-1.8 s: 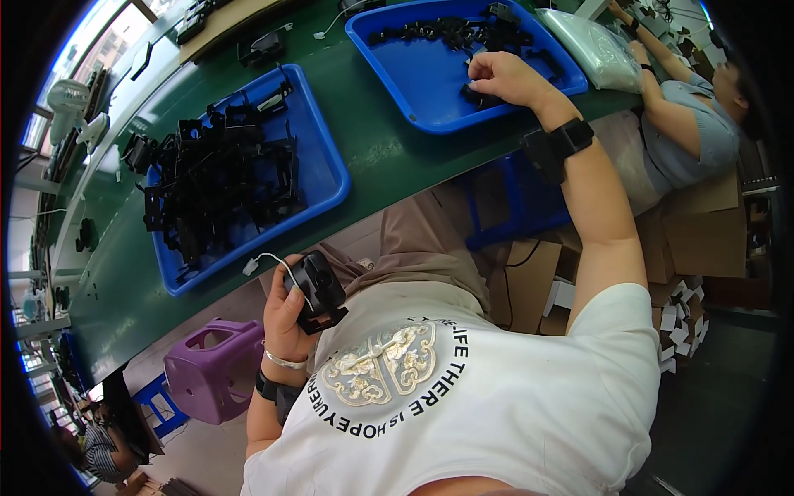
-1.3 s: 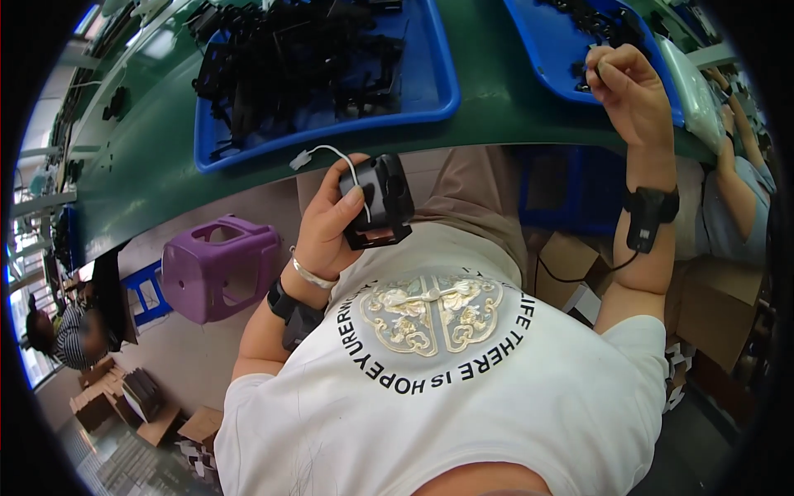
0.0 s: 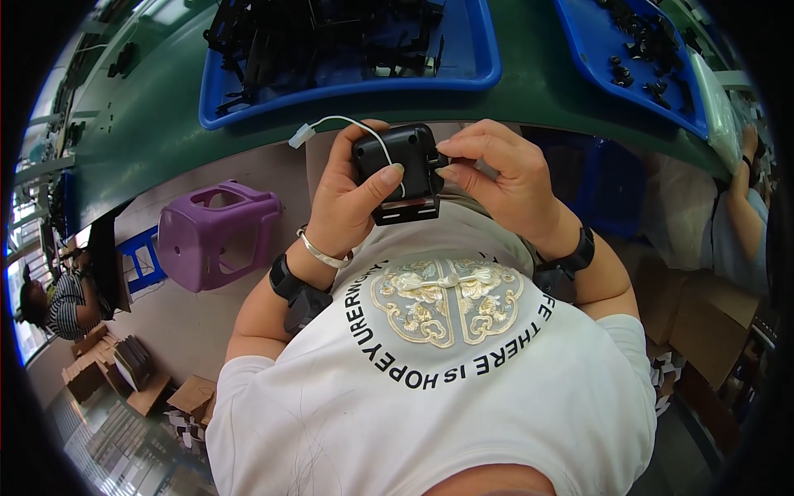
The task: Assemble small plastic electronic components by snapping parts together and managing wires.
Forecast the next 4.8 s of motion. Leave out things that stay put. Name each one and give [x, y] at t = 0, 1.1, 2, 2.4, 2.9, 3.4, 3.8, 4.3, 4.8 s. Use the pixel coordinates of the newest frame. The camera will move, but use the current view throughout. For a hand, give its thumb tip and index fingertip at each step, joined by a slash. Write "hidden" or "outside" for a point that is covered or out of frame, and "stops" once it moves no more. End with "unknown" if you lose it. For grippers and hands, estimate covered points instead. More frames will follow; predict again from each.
black housing with bracket and white wire: [397, 165] [408, 159] [407, 154] [406, 149] [409, 150] [409, 151] [422, 160] [413, 159] [411, 153]
small black thumb screw: [442, 160] [456, 159] [453, 151] [452, 146] [454, 145] [453, 149] [453, 147] [453, 143] [453, 140]
left hand: [397, 169]/[384, 127] [417, 172]/[392, 118] [414, 163]/[391, 114] [413, 162]/[390, 113] [417, 164]/[394, 115] [419, 166]/[393, 115] [425, 167]/[405, 128] [431, 176]/[394, 124] [430, 173]/[399, 127]
right hand: [447, 171]/[445, 149] [459, 158]/[456, 157] [455, 156]/[456, 146] [456, 152]/[458, 144] [464, 150]/[464, 150] [454, 157]/[465, 164] [449, 142]/[459, 161] [454, 136]/[453, 155] [464, 144]/[459, 135]

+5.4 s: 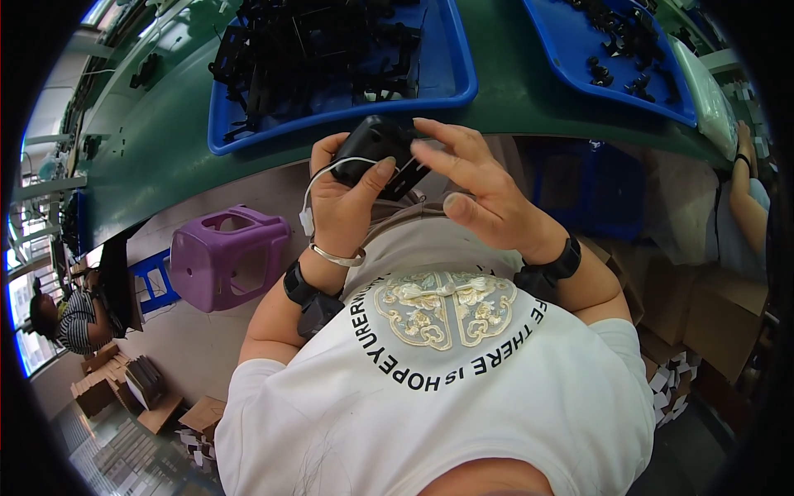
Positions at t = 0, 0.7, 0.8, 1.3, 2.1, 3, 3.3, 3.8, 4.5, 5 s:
black housing with bracket and white wire: [376, 154] [379, 159] [372, 156] [380, 156] [381, 156] [392, 155] [400, 160] [405, 165] [406, 166] [417, 159]
small black thumb screw: [404, 136] [407, 143] [404, 144] [409, 141] [408, 136] [415, 135] [421, 141] [443, 150] [444, 153] [435, 134]
left hand: [397, 169]/[363, 138] [386, 168]/[357, 141] [386, 170]/[357, 143] [387, 168]/[357, 143] [392, 166]/[360, 144] [397, 165]/[376, 138] [400, 168]/[383, 139] [424, 193]/[380, 138] [421, 195]/[387, 143] [426, 187]/[401, 139]
right hand: [450, 214]/[419, 147] [446, 218]/[413, 148] [453, 211]/[419, 137] [436, 243]/[404, 152] [423, 232]/[417, 129] [436, 196]/[432, 132] [442, 184]/[436, 134] [450, 174]/[437, 139] [455, 168]/[443, 141] [450, 176]/[445, 131]

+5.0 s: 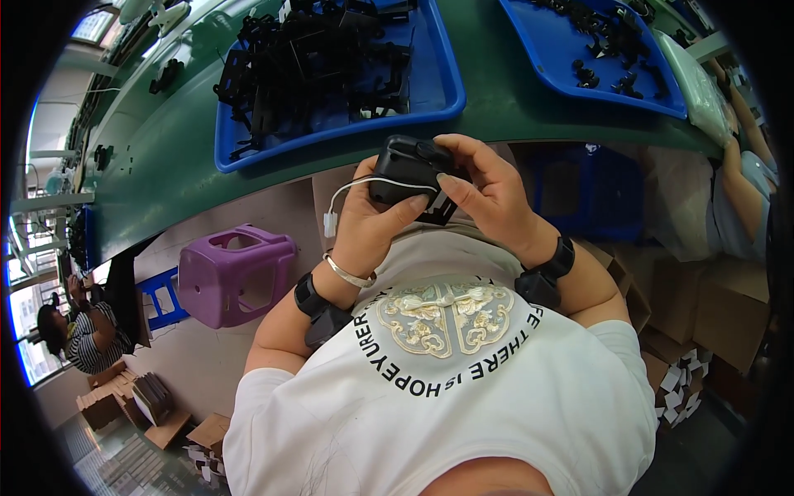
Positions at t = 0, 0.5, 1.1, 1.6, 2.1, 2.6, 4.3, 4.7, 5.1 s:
black housing with bracket and white wire: [409, 174] [437, 220] [416, 219] [417, 198] [417, 199] [417, 194] [418, 198] [410, 192] [412, 189]
small black thumb screw: hidden hidden hidden [459, 182] [448, 188] [452, 184] hidden hidden [440, 173]
left hand: [419, 199]/[394, 155] [429, 218]/[423, 158] [401, 210]/[410, 180] [400, 193]/[401, 161] [407, 199]/[398, 159] [419, 201]/[396, 156] [419, 211]/[405, 169] [415, 207]/[401, 168] [418, 207]/[399, 165]
right hand: [441, 188]/[435, 146] [446, 156]/[446, 134] [580, 51]/[573, 37] [465, 195]/[462, 170] [449, 200]/[452, 179] [448, 187]/[459, 192] [437, 173]/[459, 189] [441, 174]/[448, 175] [444, 181]/[437, 168]

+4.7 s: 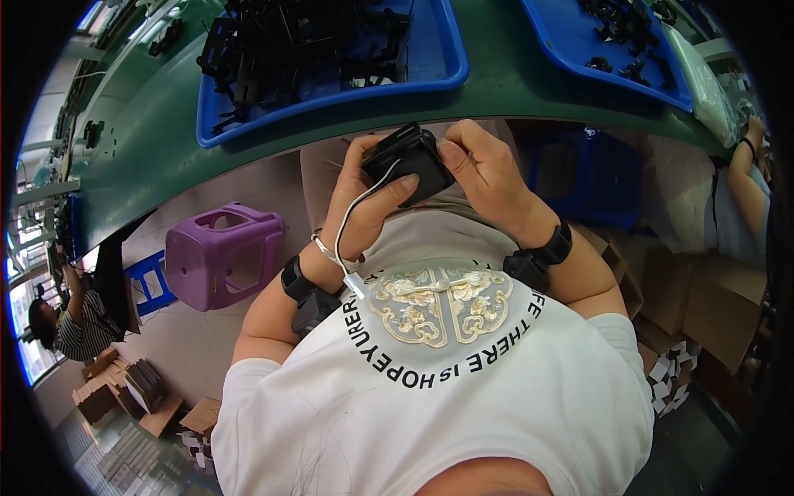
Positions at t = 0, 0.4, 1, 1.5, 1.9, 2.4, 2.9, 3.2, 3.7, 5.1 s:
black housing with bracket and white wire: [408, 167] [411, 164] [406, 164] [410, 162] [407, 162] [405, 165] [409, 165] [438, 190] [429, 211] [429, 210]
small black thumb screw: hidden [442, 147] [433, 144] [431, 140] [426, 138] [422, 138] [421, 134] [444, 153] [436, 175] [432, 172]
left hand: [413, 183]/[399, 142] [416, 184]/[397, 138] [418, 187]/[396, 142] [420, 183]/[397, 142] [423, 185]/[402, 149] [417, 182]/[398, 150] [419, 180]/[402, 147] [416, 225]/[392, 133] [415, 239]/[426, 185] [418, 236]/[428, 182]
right hand: [444, 149]/[451, 151] [446, 157]/[438, 143] [447, 155]/[452, 135] [452, 151]/[436, 141] [454, 151]/[434, 143] [453, 145]/[431, 150] [446, 160]/[428, 142] [459, 169]/[442, 143] [452, 199]/[434, 162] [442, 171]/[426, 170]

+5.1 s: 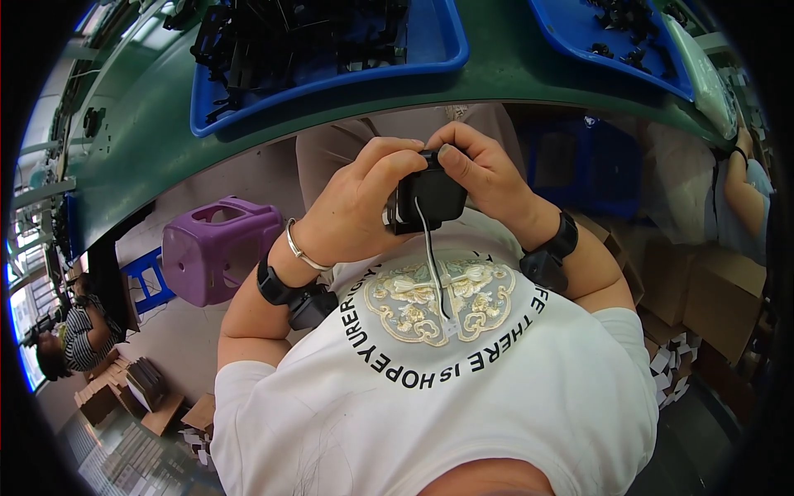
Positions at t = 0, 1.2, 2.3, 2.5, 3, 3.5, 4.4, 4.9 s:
black housing with bracket and white wire: [429, 193] [414, 177] [407, 169] [407, 170] [410, 170] [407, 168] [428, 210] [427, 209]
small black thumb screw: [432, 155] [423, 143] [421, 130] [421, 132] [421, 133] [418, 129] hidden hidden
left hand: [418, 221]/[429, 163] [407, 206]/[411, 150] [402, 199]/[409, 147] [397, 199]/[407, 148] [402, 195]/[411, 144] [403, 196]/[410, 145] [398, 249]/[421, 155] [398, 241]/[424, 150]
right hand: [443, 153]/[426, 153] [457, 188]/[433, 139] [470, 199]/[425, 138] [470, 179]/[435, 119] [487, 171]/[426, 138] [480, 157]/[431, 130] [452, 171]/[425, 159] [447, 174]/[419, 164]

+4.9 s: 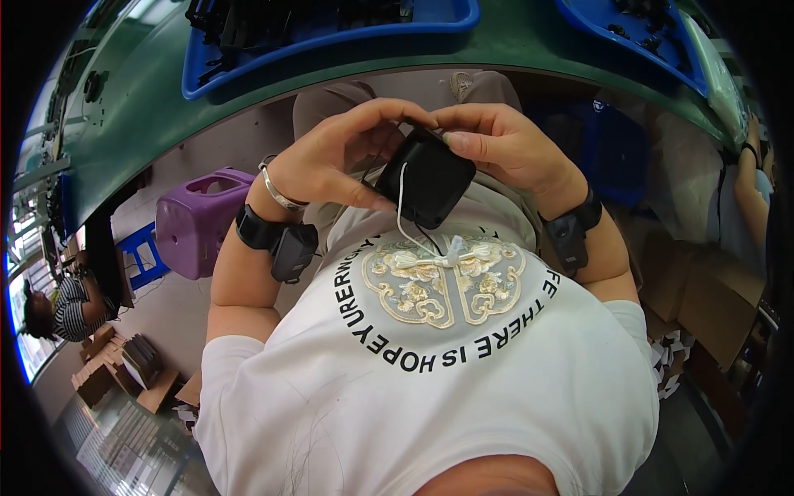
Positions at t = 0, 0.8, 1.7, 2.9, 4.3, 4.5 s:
black housing with bracket and white wire: [426, 177] [424, 106] [431, 13] outside hidden hidden
left hand: [393, 209]/[425, 114] [378, 98]/[384, 66] [360, 47]/[376, 18] outside [316, 126]/[322, 109] [317, 128]/[322, 114]
right hand: [449, 142]/[420, 131] [473, 98]/[451, 65] [471, 47]/[449, 16] outside unknown

